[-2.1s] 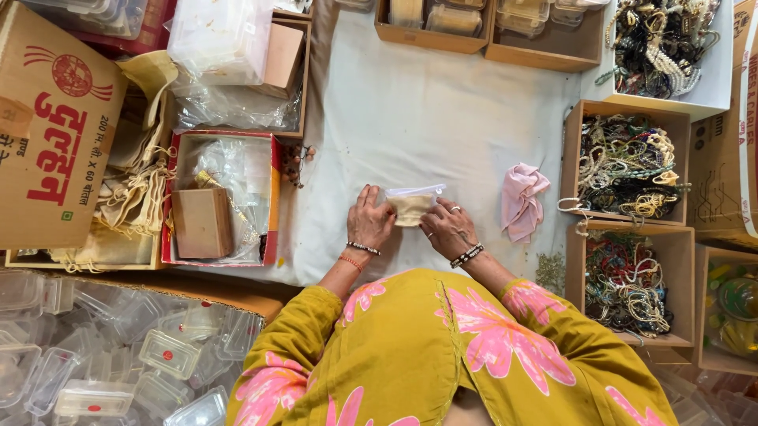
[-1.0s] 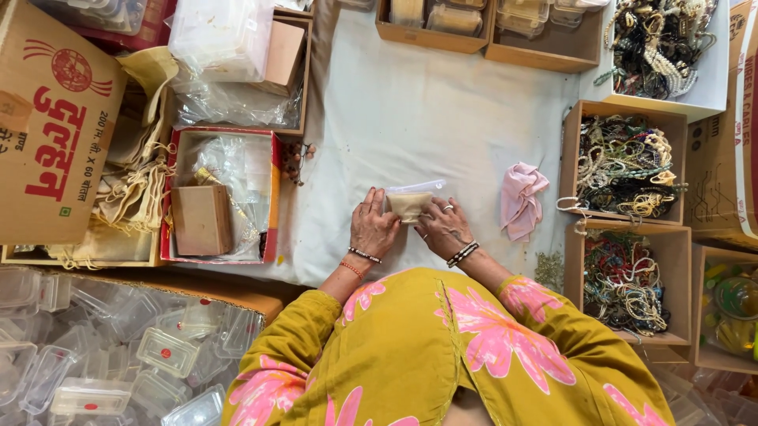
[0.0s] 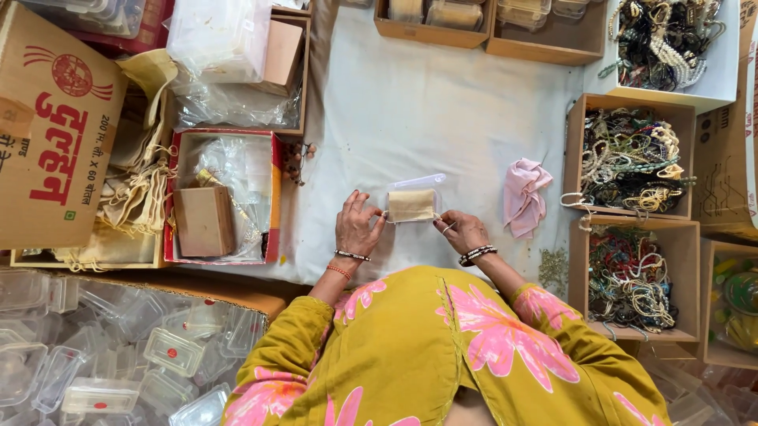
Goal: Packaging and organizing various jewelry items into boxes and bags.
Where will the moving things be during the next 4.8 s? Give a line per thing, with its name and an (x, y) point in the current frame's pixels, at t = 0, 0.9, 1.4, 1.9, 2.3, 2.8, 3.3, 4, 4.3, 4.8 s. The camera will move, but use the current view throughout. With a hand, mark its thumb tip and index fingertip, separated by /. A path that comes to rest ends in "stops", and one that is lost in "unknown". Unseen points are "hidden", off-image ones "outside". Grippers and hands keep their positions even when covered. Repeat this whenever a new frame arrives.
folded beige cloth pouch: (411, 205) (407, 201) (408, 201) hidden hidden hidden hidden hidden hidden (421, 216)
left hand: (382, 219)/(379, 213) (384, 210)/(379, 199) (395, 205)/(386, 170) (393, 227)/(396, 205) (389, 216)/(395, 197) (397, 217)/(397, 191) (395, 210)/(394, 184) (394, 205)/(393, 194) (395, 208)/(396, 191) (398, 214)/(396, 196)
right hand: (436, 223)/(442, 222) (432, 211)/(429, 204) (438, 207)/(435, 203) (426, 224)/(422, 201) (426, 222)/(422, 196) (427, 212)/(426, 193) (425, 211)/(427, 185) (431, 218)/(434, 193) (426, 218)/(433, 201) (441, 210)/(443, 191)

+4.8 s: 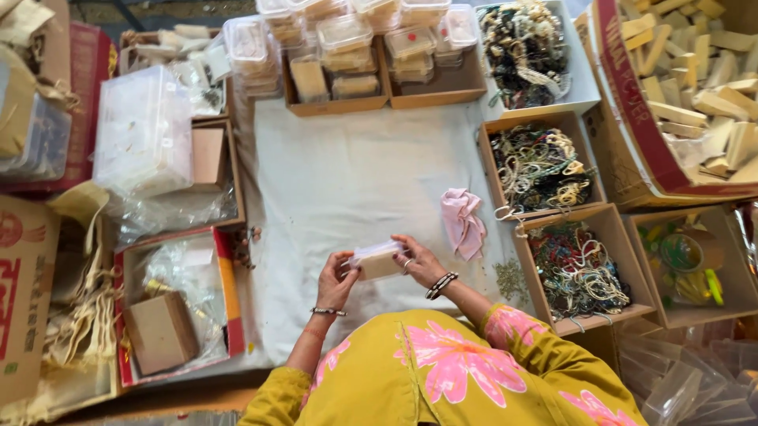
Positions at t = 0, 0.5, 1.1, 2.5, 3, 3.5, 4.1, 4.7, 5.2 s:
clear plastic container with lid: (377, 259) (374, 255) (372, 257) (368, 272) (367, 273) (388, 262) (450, 164) (428, 44) (425, 25)
left hand: (357, 270)/(351, 254) (357, 266)/(350, 243) (354, 266)/(357, 244) (352, 270)/(357, 254) (350, 268)/(356, 255) (386, 288)/(386, 262) (358, 265)/(347, 237) (358, 260)/(348, 233) (359, 259)/(349, 232)
right hand: (395, 256)/(392, 237) (396, 256)/(393, 233) (394, 265)/(391, 234) (386, 266)/(380, 247) (384, 267)/(381, 245) (408, 240)/(398, 243) (463, 175)/(479, 155) (452, 53)/(462, 46) (438, 46)/(452, 35)

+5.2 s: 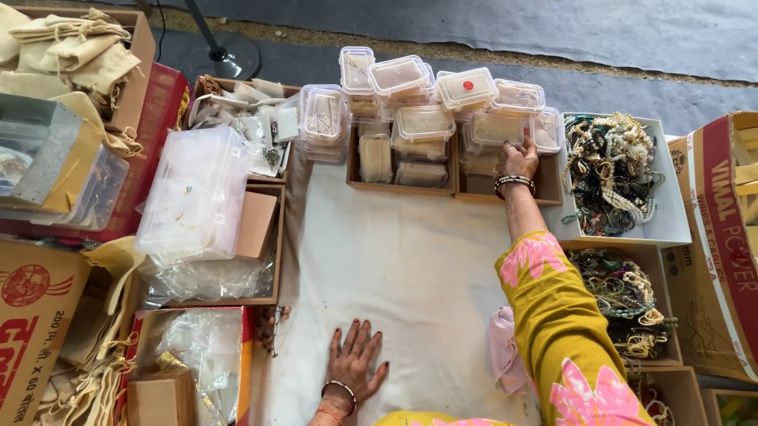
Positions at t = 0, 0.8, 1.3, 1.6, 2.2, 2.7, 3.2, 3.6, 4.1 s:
clear plastic container with lid: (497, 128) (478, 143) stops
pink cloth: (507, 350) (508, 370) (440, 407) (483, 402) (498, 375) (500, 357) stops
left hand: (383, 365)/(378, 332) (378, 370)/(374, 341) (376, 373)/(374, 345) (374, 371)/(369, 343) (372, 374)/(358, 349) (377, 374)/(364, 350) (380, 374)/(365, 349) (378, 378)/(363, 352) (379, 379)/(364, 355)
right hand: (506, 144)/(522, 133) (494, 381)/(500, 356) (451, 403)/(452, 384) (500, 402)/(501, 384) (546, 394)/(555, 369) (569, 255)/(565, 251) (549, 175)/(554, 162) (576, 177)/(578, 171) (599, 173)/(594, 169)

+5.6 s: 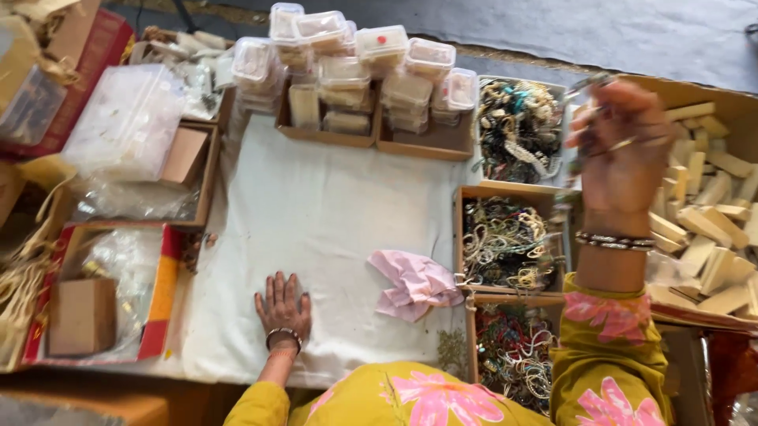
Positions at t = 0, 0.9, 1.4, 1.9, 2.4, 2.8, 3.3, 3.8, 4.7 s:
pink cloth: (413, 284) (410, 289) (408, 297) (365, 297) (377, 298) (379, 248) (377, 219) (403, 277) (387, 249)
dark beaded necklace: (566, 183) (338, 221) (338, 222) (314, 248) (314, 244) (315, 237) (322, 234) (343, 260) (342, 260)
left hand: (303, 298)/(292, 276) (305, 299)/(294, 277) (344, 291)/(353, 270) (260, 299)/(264, 288) (254, 287)/(252, 264) (250, 279)/(248, 271) (252, 278)/(250, 271) (263, 272)/(262, 267) (267, 277)/(259, 273)
right hand: (603, 113)/(611, 102) (395, 301)/(393, 277) (401, 305)/(396, 285) (370, 315)/(374, 295) (390, 305)/(387, 298) (384, 229)/(390, 226) (380, 209)/(385, 206) (400, 277)/(413, 265) (403, 264)/(389, 239)

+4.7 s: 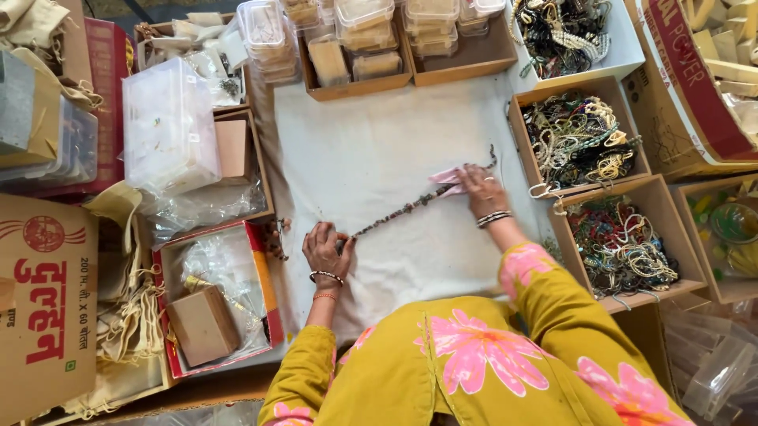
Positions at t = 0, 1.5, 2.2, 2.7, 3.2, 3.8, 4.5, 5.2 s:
pink cloth: (454, 180) (412, 212) (373, 231) (470, 170) (444, 194) (390, 216) (387, 225) (433, 198)
dark beaded necklace: (417, 204) (405, 204) (415, 206) (417, 210) (419, 208) (432, 205) (432, 210) (417, 216)
right hand: (474, 189)/(454, 169) (432, 217)/(410, 203) (393, 230)/(375, 218) (467, 183)/(464, 172) (465, 198)/(453, 186) (402, 225)/(391, 214) (402, 230)/(392, 219) (441, 202)/(433, 194)

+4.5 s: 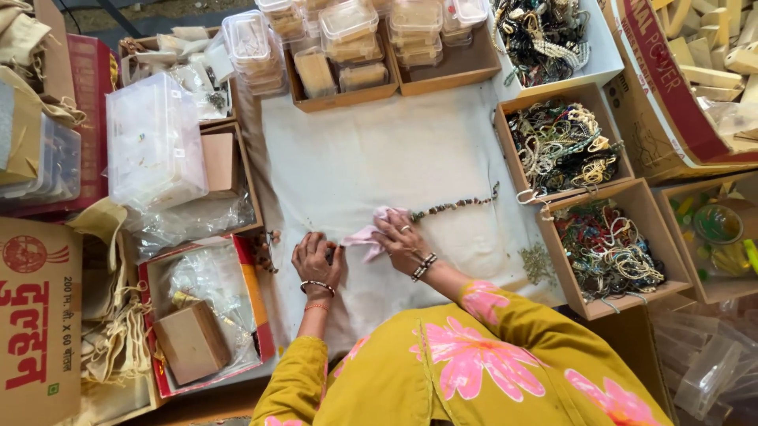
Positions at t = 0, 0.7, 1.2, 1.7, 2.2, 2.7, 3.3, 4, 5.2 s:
pink cloth: (375, 232) (420, 202) (456, 198) (372, 231) (471, 192) (410, 218) (362, 235) (410, 211) (410, 219)
dark beaded necklace: (420, 214) (406, 221) (409, 218) (418, 213) (410, 220) (401, 223) (416, 220) (398, 221) (394, 225)
right hand: (391, 235)/(380, 225) (428, 206)/(421, 198) (474, 204)/(460, 186) (387, 249)/(375, 225) (472, 197)/(471, 186) (427, 220)/(418, 205) (381, 239)/(373, 221) (416, 213)/(413, 201) (425, 221)/(411, 208)

